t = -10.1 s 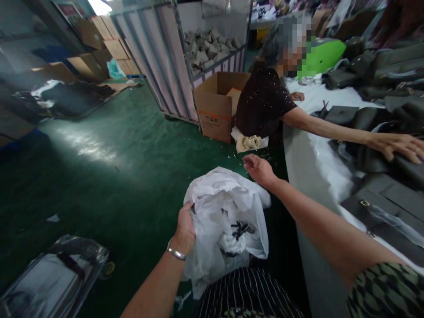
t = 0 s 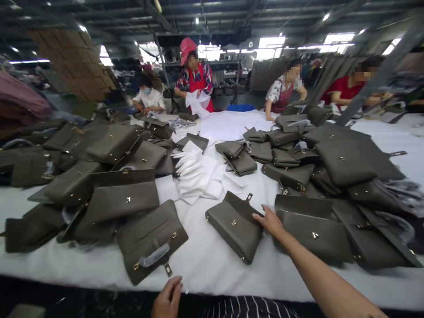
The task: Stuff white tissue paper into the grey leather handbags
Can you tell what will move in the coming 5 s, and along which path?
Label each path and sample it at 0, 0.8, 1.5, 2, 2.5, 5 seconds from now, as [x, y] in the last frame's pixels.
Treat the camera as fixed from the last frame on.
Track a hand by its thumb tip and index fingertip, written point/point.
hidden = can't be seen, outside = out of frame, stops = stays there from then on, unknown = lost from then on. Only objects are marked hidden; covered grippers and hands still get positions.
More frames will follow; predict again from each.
grey leather handbag: [235, 226] [246, 226] [247, 228] [243, 226] [241, 224] hidden
right hand: [256, 216]/[262, 209] [257, 209]/[260, 218] [232, 230]/[228, 220] [225, 224]/[227, 223] [250, 236]/[251, 236] [241, 233]/[240, 212]

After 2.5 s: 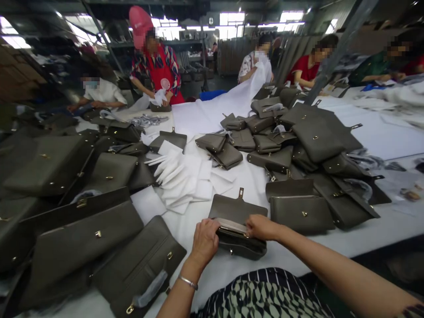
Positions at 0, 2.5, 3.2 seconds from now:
folded white tissue paper: hidden [242, 232] [266, 198]
right hand: [250, 236]/[251, 236] [243, 242]/[237, 216] [267, 202]/[268, 198]

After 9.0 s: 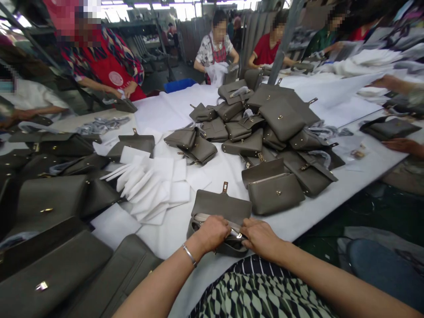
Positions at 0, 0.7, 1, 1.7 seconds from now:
left hand: [228, 233]/[225, 236] [231, 239]/[227, 245] [232, 245]/[231, 251] [240, 242]/[238, 238]
right hand: [244, 241]/[244, 239] [243, 250]/[242, 245] [246, 249]/[244, 244] [244, 241]/[248, 245]

